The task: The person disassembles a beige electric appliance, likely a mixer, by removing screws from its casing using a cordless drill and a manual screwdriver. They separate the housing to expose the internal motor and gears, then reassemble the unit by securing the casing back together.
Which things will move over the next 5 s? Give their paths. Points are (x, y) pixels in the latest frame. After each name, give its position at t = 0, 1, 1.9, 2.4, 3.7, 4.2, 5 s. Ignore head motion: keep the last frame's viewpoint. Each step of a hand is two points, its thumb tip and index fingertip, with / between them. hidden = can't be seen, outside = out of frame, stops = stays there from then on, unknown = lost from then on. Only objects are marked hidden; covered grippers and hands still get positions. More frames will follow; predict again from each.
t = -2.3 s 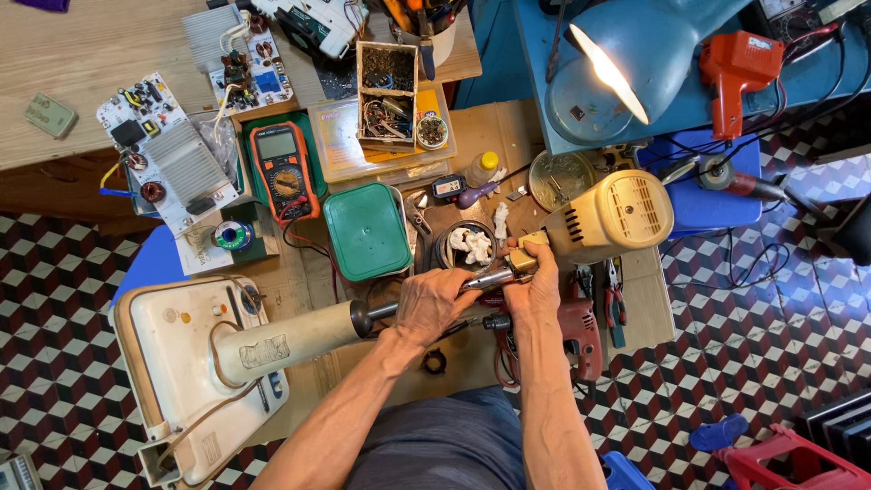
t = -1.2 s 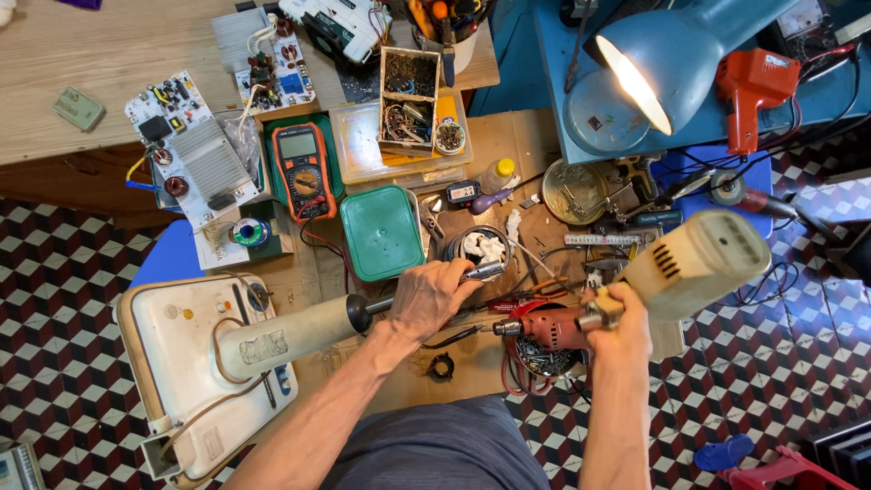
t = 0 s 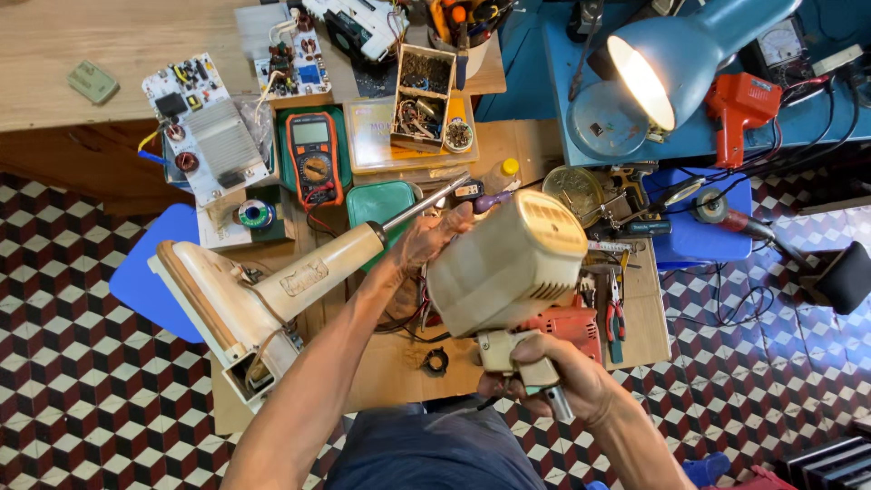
beige fan motor head: (506, 267) (427, 319) (363, 370) (377, 373) (435, 306) (432, 298) (435, 297)
left hand: (461, 207)/(476, 229) (386, 308)/(414, 336) (332, 367)/(360, 397) (348, 376)/(372, 410) (403, 306)/(425, 339) (416, 306)/(422, 340) (417, 303)/(417, 342)
right hand: (521, 347)/(484, 353) (498, 278)/(476, 285) (418, 325)/(413, 336) (417, 314)/(406, 322) (485, 273)/(461, 274) (481, 272)/(450, 276) (481, 260)/(456, 282)

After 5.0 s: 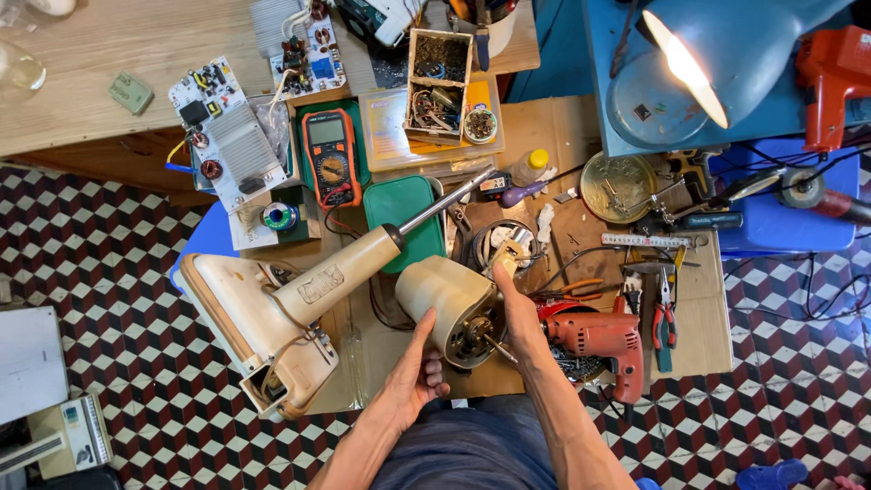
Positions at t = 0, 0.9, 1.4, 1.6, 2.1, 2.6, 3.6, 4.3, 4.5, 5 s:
beige fan motor head: (449, 308) (473, 312) (472, 314) (464, 306) (453, 314) (435, 313) (448, 310) (455, 315) stops
left hand: (428, 315)/(429, 355) (443, 242)/(447, 231) (450, 263)/(456, 247) (433, 282)/(439, 270) (386, 315)/(390, 310) (397, 289)/(439, 290) (406, 283)/(444, 283) (417, 286)/(445, 289) stops
right hand: (501, 268)/(476, 289) (505, 266)/(495, 292) (501, 266)/(495, 295) (504, 267)/(500, 295) (498, 279)/(489, 300) (481, 282)/(497, 296) (481, 187)/(486, 179) (514, 345)/(503, 329) (514, 348)/(504, 330) (511, 347)/(509, 337)

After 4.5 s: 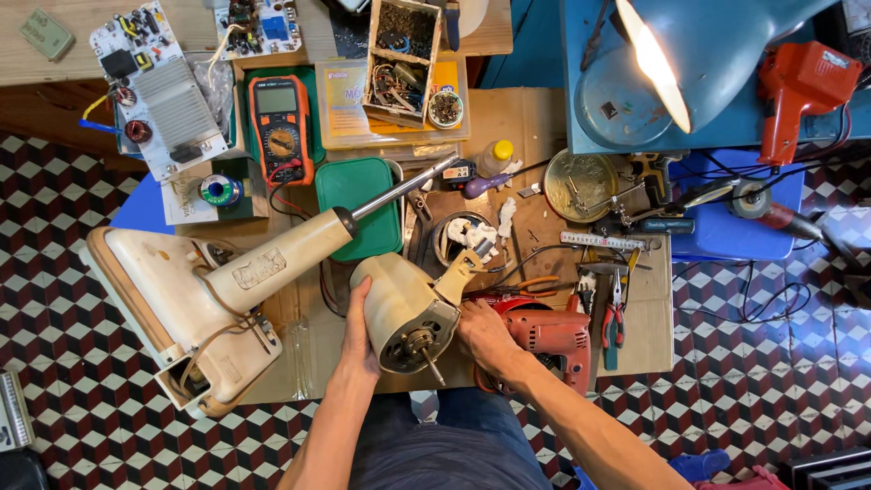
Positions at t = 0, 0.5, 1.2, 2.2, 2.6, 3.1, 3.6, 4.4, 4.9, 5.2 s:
red electric drill: (553, 335) (553, 335) (553, 335) (553, 335) (553, 335) (553, 335) (551, 328) (546, 342) (561, 353) (607, 372)
right hand: (464, 344)/(455, 325) (461, 342)/(461, 332) (458, 338)/(457, 323) (459, 339)/(454, 315) (461, 332)/(458, 319) (555, 328)/(564, 317) (583, 355)/(599, 352) (584, 333)/(564, 327) (592, 366)/(577, 356) (655, 416)/(623, 384)

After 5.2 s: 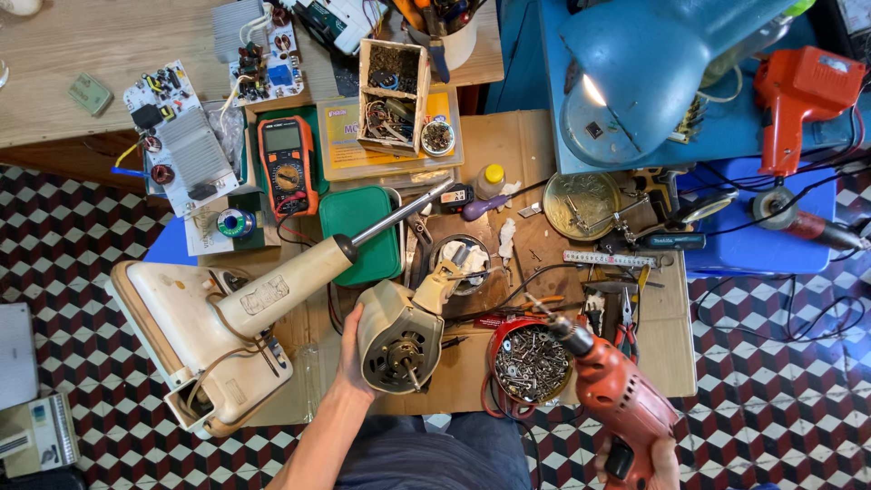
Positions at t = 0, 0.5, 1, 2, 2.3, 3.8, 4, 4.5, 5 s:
beige fan motor head: (399, 335) (412, 346) (425, 327) (419, 323) stops
red electric drill: (618, 388) (655, 374) (642, 367) (583, 298) (551, 265) (517, 223) (516, 221) (512, 220) (508, 215)
left hand: (357, 305)/(402, 307) (368, 313)/(413, 317) (372, 300)/(422, 302) (373, 299)/(417, 298) stops
right hand: (668, 435)/(636, 401) (730, 427)/(669, 374) (710, 415)/(672, 363) (617, 346)/(637, 322) (581, 340)/(612, 301) (555, 312)/(592, 261) (552, 308)/(588, 261) (552, 309)/(587, 258) (551, 306)/(584, 255)

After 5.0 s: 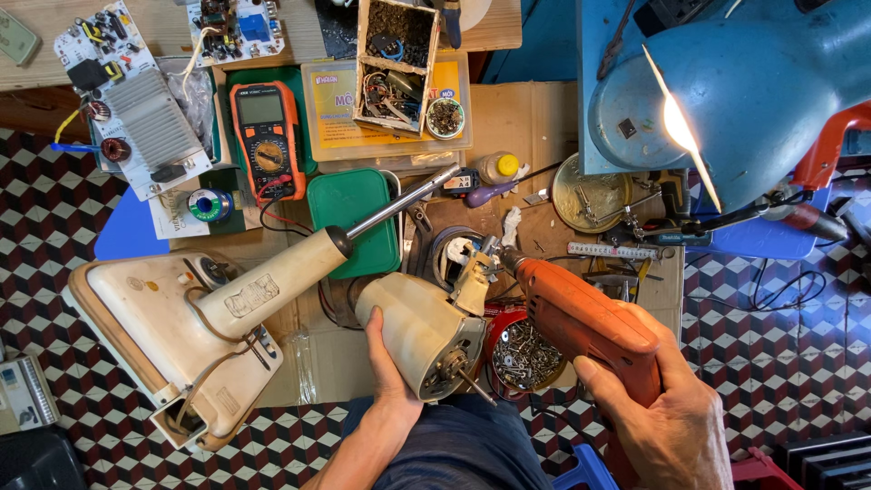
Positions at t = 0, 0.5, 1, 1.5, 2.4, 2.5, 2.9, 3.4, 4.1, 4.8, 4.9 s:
red electric drill: (588, 321) (587, 321) (587, 320) (585, 318) (582, 314) (583, 312) (578, 299) (570, 277) (549, 271) (553, 265) (552, 263)
right hand: (587, 365)/(624, 305) (588, 366)/(623, 305) (587, 365)/(624, 305) (582, 362)/(622, 301) (578, 356)/(618, 295) (582, 359)/(616, 296) (580, 342)/(611, 283) (550, 304)/(594, 248) (525, 294)/(572, 251) (526, 287)/(572, 255) (528, 285)/(571, 246)

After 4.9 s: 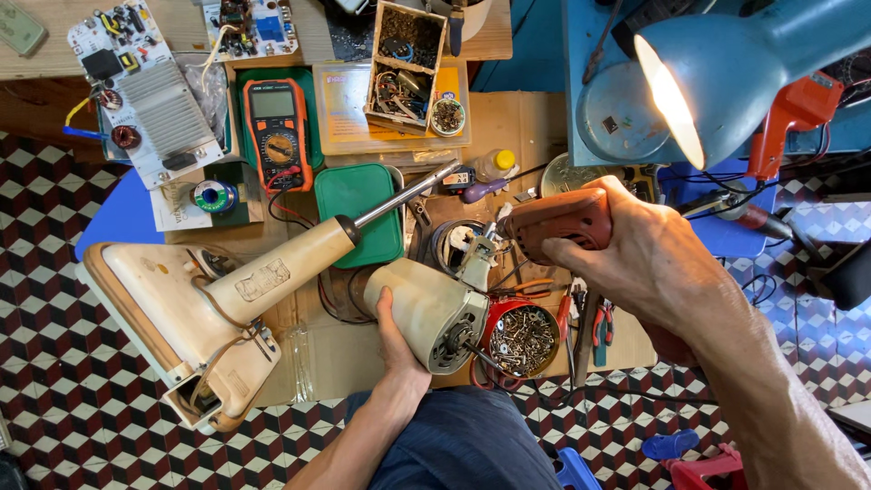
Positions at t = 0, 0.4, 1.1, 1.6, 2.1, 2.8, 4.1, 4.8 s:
red electric drill: (563, 225) (562, 229) (557, 226) (541, 235) (644, 330) (623, 383) (543, 342) (557, 347)
left hand: (383, 291)/(417, 287) (382, 289)/(415, 286) (381, 288)/(412, 288) (380, 289)/(417, 285) (381, 289)/(420, 286) (380, 283)/(426, 280) (376, 327)/(411, 325) (403, 331)/(384, 306)
right hand: (544, 243)/(578, 212) (548, 248)/(578, 219) (544, 245)/(573, 214) (543, 248)/(565, 218) (664, 342)/(676, 324) (650, 404)/(639, 384) (565, 358)/(582, 351) (485, 313)/(474, 294)

